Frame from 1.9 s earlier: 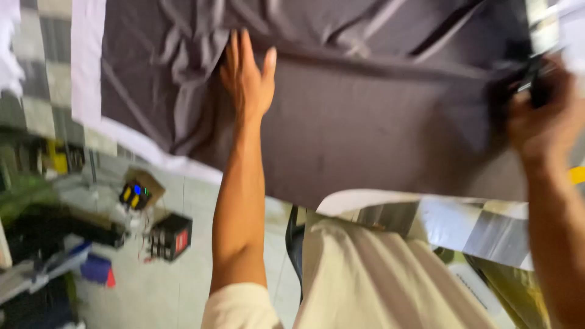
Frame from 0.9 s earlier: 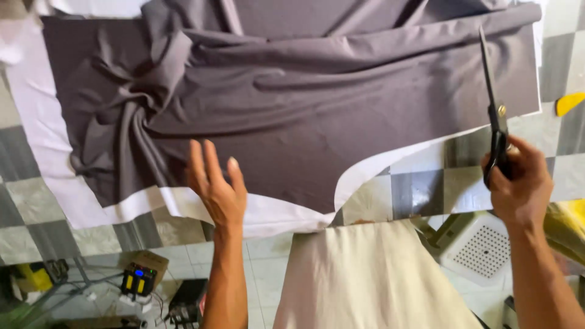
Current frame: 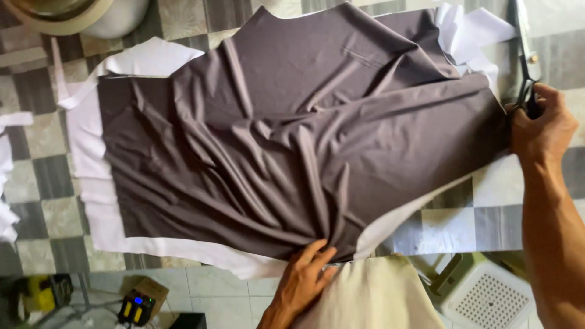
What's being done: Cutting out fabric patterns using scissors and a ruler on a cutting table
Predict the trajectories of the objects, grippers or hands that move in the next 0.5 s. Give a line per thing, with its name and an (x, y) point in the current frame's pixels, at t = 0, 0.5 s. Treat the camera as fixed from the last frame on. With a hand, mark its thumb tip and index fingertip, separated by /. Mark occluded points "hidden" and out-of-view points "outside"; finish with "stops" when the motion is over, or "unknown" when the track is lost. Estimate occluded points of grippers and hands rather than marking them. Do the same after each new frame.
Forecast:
dark brown fabric piece with pale grey reverse: (288, 142) (331, 143)
black-handled tailor's scissors: (528, 66) (513, 67)
left hand: (333, 267)/(333, 250) (394, 230)/(381, 204)
right hand: (515, 106)/(535, 87) (509, 68)/(514, 84)

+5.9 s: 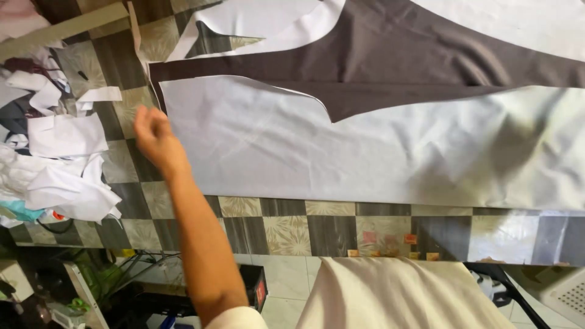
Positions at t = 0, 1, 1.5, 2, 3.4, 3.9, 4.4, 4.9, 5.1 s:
dark brown fabric piece with pale grey reverse: (375, 133) (367, 123) (339, 126) (335, 126) (360, 142) (360, 142) (360, 142) (354, 143) (344, 140)
left hand: (161, 112)/(142, 106) (168, 104)/(155, 97) unknown

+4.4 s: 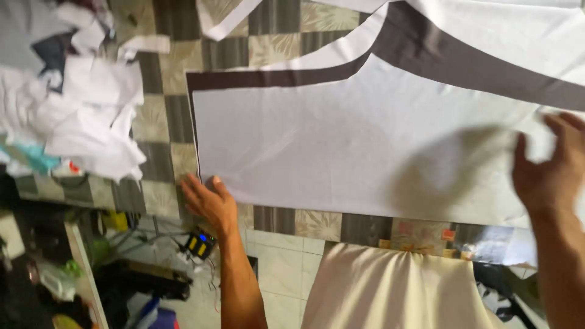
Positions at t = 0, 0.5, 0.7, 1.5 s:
left hand: (214, 179)/(189, 175) (203, 102)/(197, 93) (199, 100)/(192, 97) (198, 91)/(194, 86)
right hand: (525, 131)/(545, 115) (388, 63)/(399, 55) (387, 61)/(396, 57) (394, 59)/(399, 55)

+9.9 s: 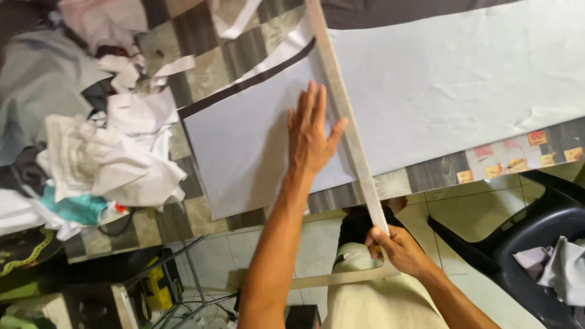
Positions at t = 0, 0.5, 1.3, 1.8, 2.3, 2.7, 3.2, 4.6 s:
metal L-square ruler: (356, 151) (347, 141) (350, 148) (176, 181) (356, 105) (252, 106) (284, 115) (312, 142)
left hand: (342, 122)/(320, 89) (338, 97)/(319, 63) (344, 99)/(321, 63) (294, 200)/(315, 188) (44, 136)/outside (279, 76)/(303, 51) (327, 152)/(323, 160) (154, 146)/(144, 130)
right hand: (373, 229)/(370, 246) (367, 229)/(362, 250) (371, 233)/(364, 254) (358, 257)/(383, 268) (389, 255)/(405, 215) (395, 230)/(386, 223) (361, 235)/(371, 250) (358, 230)/(361, 239)

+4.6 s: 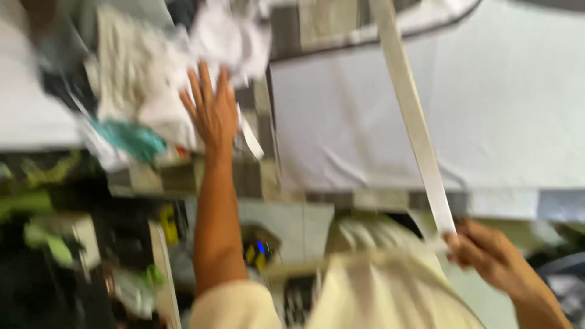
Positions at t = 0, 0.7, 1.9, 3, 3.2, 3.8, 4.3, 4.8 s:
metal L-square ruler: (416, 133) (369, 105) (444, 102) (439, 116) (441, 120) (442, 122) (439, 124) (436, 124)
left hand: (233, 93)/(228, 72) (297, 140)/(291, 110) (331, 196)/(337, 180) (303, 188)/(309, 173) (279, 189)/(280, 179) (275, 196)/(278, 185) (275, 198)/(277, 187) (278, 187)/(277, 171)
right hand: (452, 240)/(448, 248) (392, 232)/(389, 245) (452, 176)/(460, 184) (446, 163)/(457, 164) (434, 150)/(456, 149) (437, 153)/(457, 154) (436, 159)/(453, 160) (439, 157)/(453, 158)

